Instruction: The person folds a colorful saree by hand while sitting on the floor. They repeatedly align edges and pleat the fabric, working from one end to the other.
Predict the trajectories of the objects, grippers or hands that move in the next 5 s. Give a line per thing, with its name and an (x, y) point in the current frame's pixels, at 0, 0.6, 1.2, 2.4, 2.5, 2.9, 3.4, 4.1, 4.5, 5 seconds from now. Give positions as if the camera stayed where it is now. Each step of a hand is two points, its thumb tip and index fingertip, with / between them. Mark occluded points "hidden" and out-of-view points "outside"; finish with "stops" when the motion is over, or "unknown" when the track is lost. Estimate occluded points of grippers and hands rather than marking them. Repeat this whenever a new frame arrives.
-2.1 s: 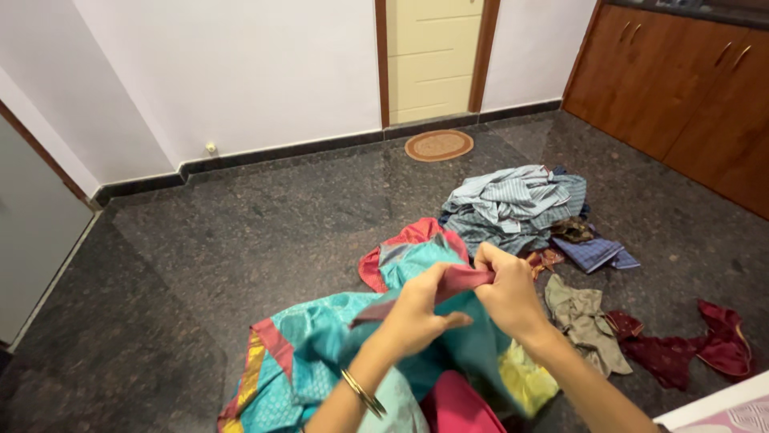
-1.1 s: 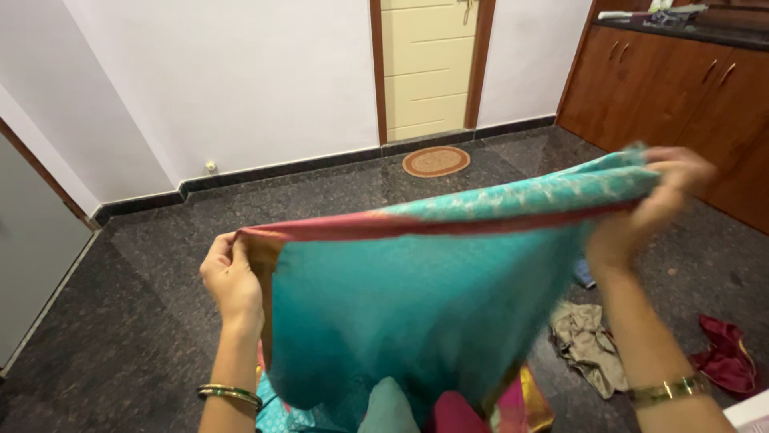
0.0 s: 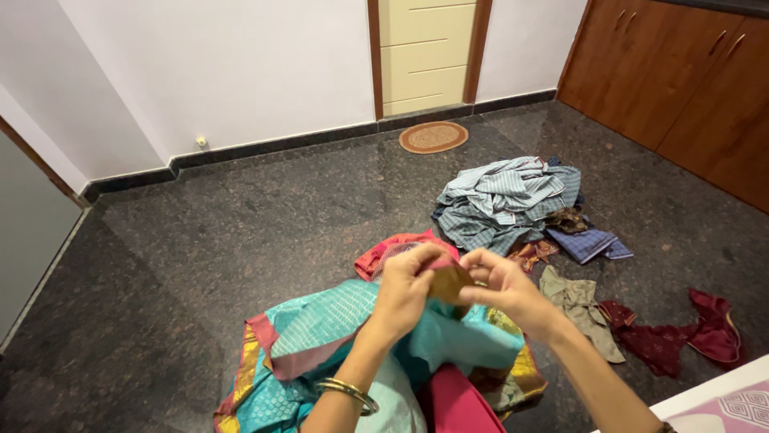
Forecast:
turquoise saree with pink and gold border: (421, 331) (372, 312) (395, 316) (415, 284) (422, 289) (414, 328) (414, 350) (397, 303) (411, 342) (417, 323)
left hand: (434, 272)/(443, 260) (245, 203)/(261, 203) (280, 243)/(281, 242) (238, 245)/(228, 229) (238, 257)/(228, 243) (401, 288)/(382, 253) (437, 267)/(439, 233) (256, 230)/(258, 223) (440, 263)/(440, 227) (406, 224)/(416, 181)
right hand: (460, 295)/(453, 274) (493, 318)/(498, 308) (520, 278)/(498, 255) (621, 213)/(620, 214) (657, 185)/(650, 195) (498, 278)/(494, 266) (452, 304)/(452, 263) (572, 225)/(565, 221) (440, 247)/(437, 249) (507, 292)/(502, 279)

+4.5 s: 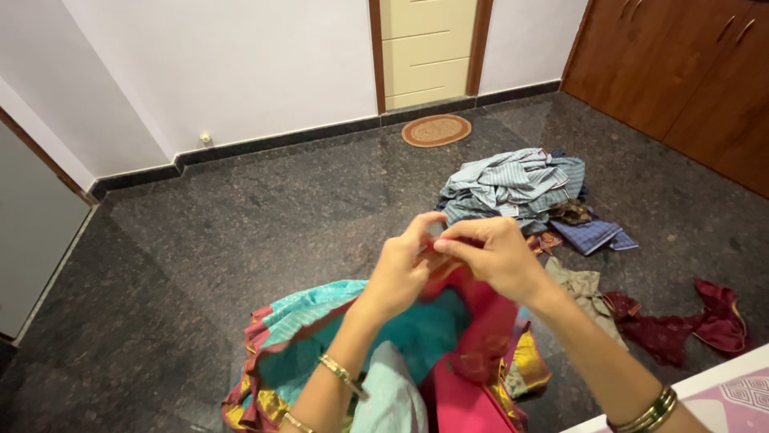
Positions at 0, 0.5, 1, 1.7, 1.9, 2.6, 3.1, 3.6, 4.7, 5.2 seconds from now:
turquoise saree with pink and gold border: (415, 331) (420, 313) (403, 298) (401, 315) (407, 318) (406, 314) (421, 314) (419, 324) (417, 339) (417, 317)
left hand: (442, 252)/(442, 217) (408, 213)/(418, 170) (282, 212)/(273, 190) (316, 256)/(308, 233) (377, 253)/(373, 225) (361, 313)/(364, 289) (381, 244)/(383, 246) (407, 288)/(413, 265) (441, 264)/(443, 255) (361, 311)/(363, 279)
right hand: (443, 237)/(439, 239) (509, 283)/(504, 270) (570, 239)/(570, 235) (589, 213)/(583, 216) (502, 236)/(496, 232) (507, 225)/(495, 229) (550, 230)/(557, 240) (459, 252)/(457, 259) (462, 279)/(460, 263) (507, 244)/(494, 243)

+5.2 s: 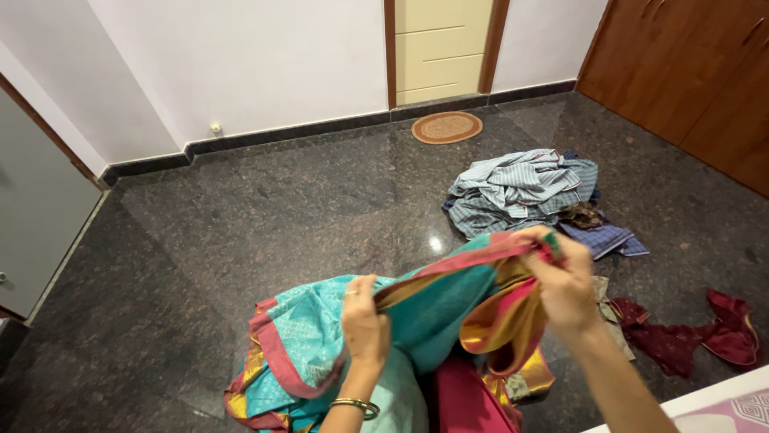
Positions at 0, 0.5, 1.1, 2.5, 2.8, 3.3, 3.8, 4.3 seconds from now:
turquoise saree with pink and gold border: (427, 319) (451, 322) (448, 320) (452, 334) (466, 336) (464, 335) (455, 337) (435, 310)
left hand: (369, 309)/(372, 277) (396, 335)/(379, 318) (331, 308)/(333, 292) (446, 308)/(436, 297) (454, 294)/(458, 283) (442, 322)/(440, 312) (380, 315)/(385, 310) (410, 220)/(409, 227)
right hand: (523, 248)/(509, 246) (632, 215)/(626, 219) (643, 226)/(644, 232) (551, 253)/(540, 263) (525, 268)/(521, 285) (595, 257)/(578, 269) (656, 262)/(633, 265) (583, 244)/(603, 249)

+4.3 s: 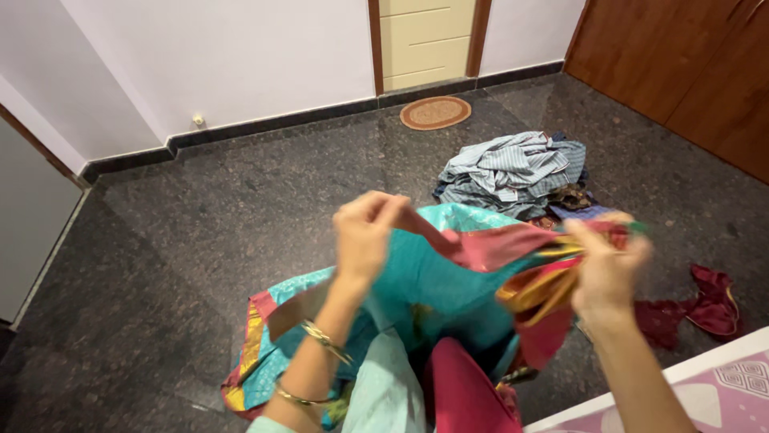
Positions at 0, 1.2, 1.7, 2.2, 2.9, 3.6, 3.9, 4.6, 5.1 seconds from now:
turquoise saree with pink and gold border: (427, 289) (451, 303) (411, 269) (437, 324) (443, 295) (433, 275) (434, 313) (424, 303) (420, 288)
left hand: (399, 199)/(399, 207) (374, 337)/(372, 334) (320, 148)/(324, 152) (471, 245)/(477, 237) (342, 312)/(342, 306) (351, 196)/(352, 199) (466, 239)/(468, 238) (378, 262)/(375, 248) (294, 224)/(298, 219)
right hand: (571, 219)/(591, 223) (620, 201)/(618, 210) (561, 220)/(574, 223) (470, 258)/(468, 251) (600, 187)/(594, 196) (583, 187)/(601, 186) (470, 249)/(459, 216) (489, 235)/(485, 236) (555, 219)/(551, 217)

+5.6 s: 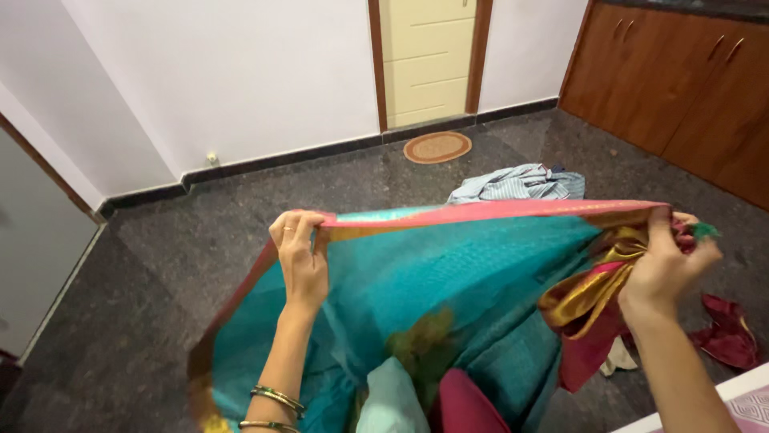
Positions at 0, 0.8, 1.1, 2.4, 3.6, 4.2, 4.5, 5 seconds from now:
turquoise saree with pink and gold border: (427, 289) (431, 343) (424, 329) (428, 329) (430, 319) (432, 362) (443, 346) (436, 324)
left hand: (326, 225)/(325, 220) (444, 282)/(439, 265) (379, 296)/(379, 286) (435, 240)/(432, 248) (325, 264)/(329, 271) (481, 282)/(482, 282) (444, 338)/(437, 320) (339, 297)/(343, 272)
right hand: (661, 211)/(676, 223) (477, 266)/(473, 267) (513, 253)/(506, 254) (530, 265)/(540, 261) (564, 254)/(567, 261) (476, 291)/(467, 279) (504, 275)/(499, 276) (538, 260)/(531, 258)

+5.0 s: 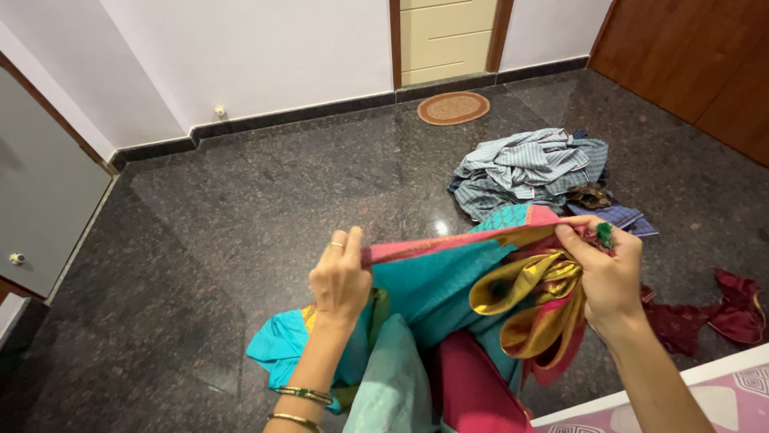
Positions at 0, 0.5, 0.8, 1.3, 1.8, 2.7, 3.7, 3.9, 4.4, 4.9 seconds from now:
turquoise saree with pink and gold border: (451, 289) (449, 283) (443, 284) (450, 330) (445, 330) (454, 279) (439, 299) (443, 298) (452, 293) (438, 323)
left hand: (353, 256)/(357, 231) (299, 234)/(298, 221) (354, 201)/(359, 210) (497, 249)/(488, 251) (481, 259)/(483, 249) (340, 223)/(342, 216) (384, 229)/(380, 233) (379, 245)/(383, 249) (376, 240)/(371, 242) (494, 262)/(497, 256)
right hand: (565, 228)/(558, 226) (607, 234)/(606, 240) (616, 217)/(638, 237) (504, 254)/(495, 249) (486, 260)/(477, 251) (627, 220)/(631, 241) (518, 248)/(514, 251) (538, 243)/(533, 241) (607, 218)/(606, 232) (507, 264)/(496, 252)

